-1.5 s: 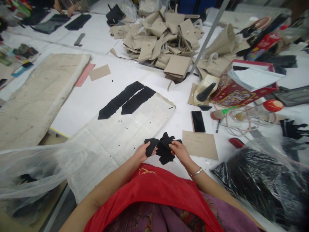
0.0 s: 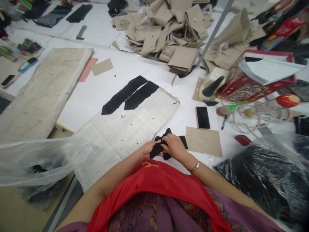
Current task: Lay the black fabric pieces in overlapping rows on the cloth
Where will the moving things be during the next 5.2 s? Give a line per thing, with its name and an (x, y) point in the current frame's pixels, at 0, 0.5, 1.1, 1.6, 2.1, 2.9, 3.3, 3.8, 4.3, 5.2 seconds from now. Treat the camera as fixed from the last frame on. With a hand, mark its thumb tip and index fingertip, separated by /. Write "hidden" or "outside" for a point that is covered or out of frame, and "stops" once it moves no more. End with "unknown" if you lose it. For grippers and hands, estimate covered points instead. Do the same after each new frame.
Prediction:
stack of black fabric pieces: (156, 149) (157, 149) (154, 146) (158, 144) (161, 142) (159, 149) (153, 145) (155, 140) (158, 141) (158, 139)
black fabric piece: hidden hidden (169, 133) (179, 131) (176, 126) hidden hidden hidden hidden hidden
black fabric piece: (183, 142) (183, 142) (183, 142) (183, 142) (183, 142) (183, 142) (183, 142) (183, 142) (183, 142) (186, 134)
left hand: (160, 141)/(164, 143) (159, 143)/(163, 146) (156, 143)/(157, 143) (158, 141)/(161, 142) (158, 135)/(165, 139) (162, 147)/(166, 150) (153, 143)/(155, 143) (149, 132)/(158, 138) (158, 138)/(161, 139) (156, 135)/(159, 136)
right hand: (163, 145)/(163, 142) (165, 145)/(167, 145) (172, 136)/(173, 134) (181, 132)/(183, 134) (180, 133)/(179, 132) (170, 146)/(164, 147) (175, 135)/(175, 131) (175, 129)/(175, 130) (162, 138)/(162, 138) (183, 139)/(182, 139)

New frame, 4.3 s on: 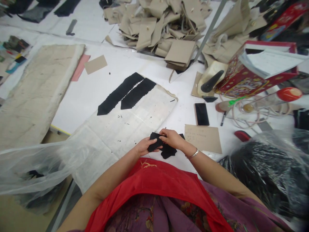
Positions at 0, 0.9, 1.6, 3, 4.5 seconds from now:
stack of black fabric pieces: (155, 142) (156, 139) (152, 137) (148, 143) (147, 144)
left hand: (155, 138)/(159, 139) (153, 135)/(157, 136) (151, 135)/(153, 133) (148, 141)/(148, 140) (147, 142)/(147, 141)
right hand: (159, 138)/(159, 138) (181, 138)/(180, 137) (169, 140)/(167, 137) (170, 139)/(170, 139) (169, 144)/(166, 141)

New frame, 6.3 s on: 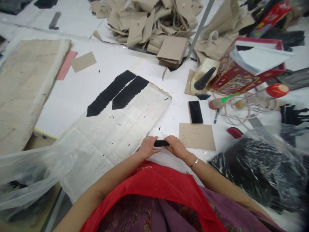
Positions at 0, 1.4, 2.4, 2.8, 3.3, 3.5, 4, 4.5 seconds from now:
stack of black fabric pieces: (161, 143) (164, 137) (170, 134) (171, 133) (166, 135) (166, 136) (167, 132) (156, 134)
left hand: (161, 150)/(159, 139) (165, 141)/(163, 132) (170, 139)/(168, 134) (173, 136)/(172, 131) (164, 138)/(162, 129) (164, 139)/(163, 130) (167, 133)/(166, 130) (153, 135)/(155, 131)
right hand: (165, 146)/(164, 143) (165, 142)/(168, 129) (174, 136)/(172, 130) (171, 133)/(166, 132) (165, 139)/(168, 132) (166, 140)/(167, 132) (166, 136)/(167, 127) (160, 134)/(158, 128)

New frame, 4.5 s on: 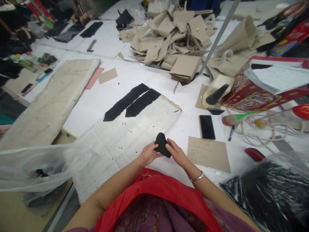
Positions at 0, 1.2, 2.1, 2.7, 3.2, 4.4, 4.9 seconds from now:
stack of black fabric pieces: (162, 144) (127, 146) (129, 142) (134, 138) (127, 135) (119, 133) (119, 138)
thin stack of black fabric pieces: hidden hidden hidden (147, 133) (159, 131) stops
left hand: (159, 146)/(162, 142) (122, 144)/(126, 137) (123, 140)/(128, 134) (131, 138)/(133, 134) (125, 134)/(127, 129) (121, 139)/(110, 128) (119, 145)/(112, 135)
right hand: (166, 146)/(165, 139) (126, 145)/(126, 145) (130, 142)/(129, 140) (147, 133)/(147, 133) (138, 132)/(139, 133) (126, 126)/(117, 127) (133, 130)/(116, 132)

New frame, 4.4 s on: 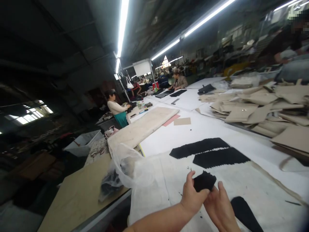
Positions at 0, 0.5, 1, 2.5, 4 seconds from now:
stack of black fabric pieces: (204, 182) (207, 188) (212, 190) (206, 192) (224, 195)
left hand: (206, 190)/(194, 170) (208, 196)/(202, 180) (218, 201)/(205, 179) (206, 187)/(206, 181) (216, 193)/(219, 186)
right hand: (216, 180)/(202, 174) (230, 191)/(201, 178) (239, 195)/(207, 181) (213, 185)/(208, 183) (233, 193)/(219, 186)

